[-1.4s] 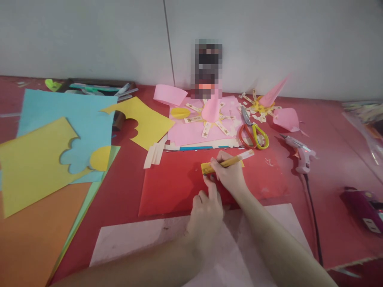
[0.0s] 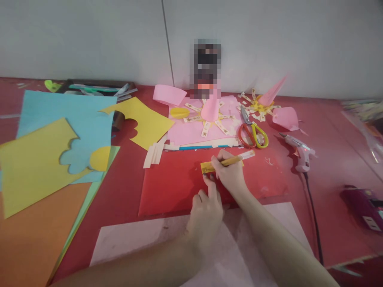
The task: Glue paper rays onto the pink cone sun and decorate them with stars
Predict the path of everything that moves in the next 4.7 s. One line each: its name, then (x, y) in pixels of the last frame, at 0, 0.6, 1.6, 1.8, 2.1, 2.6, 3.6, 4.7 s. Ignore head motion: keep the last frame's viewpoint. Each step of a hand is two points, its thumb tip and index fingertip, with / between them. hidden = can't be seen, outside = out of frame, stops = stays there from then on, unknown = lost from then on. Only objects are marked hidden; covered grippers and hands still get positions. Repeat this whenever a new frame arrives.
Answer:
yellow pen with clear cap: (232, 161) (232, 161) (250, 155) (237, 162) (237, 159) stops
left hand: (212, 200)/(210, 185) (212, 200)/(210, 186) (221, 203)/(217, 183) stops
right hand: (213, 157)/(222, 167) (213, 156)/(221, 167) (228, 147)/(233, 158) (217, 152)/(223, 165) stops

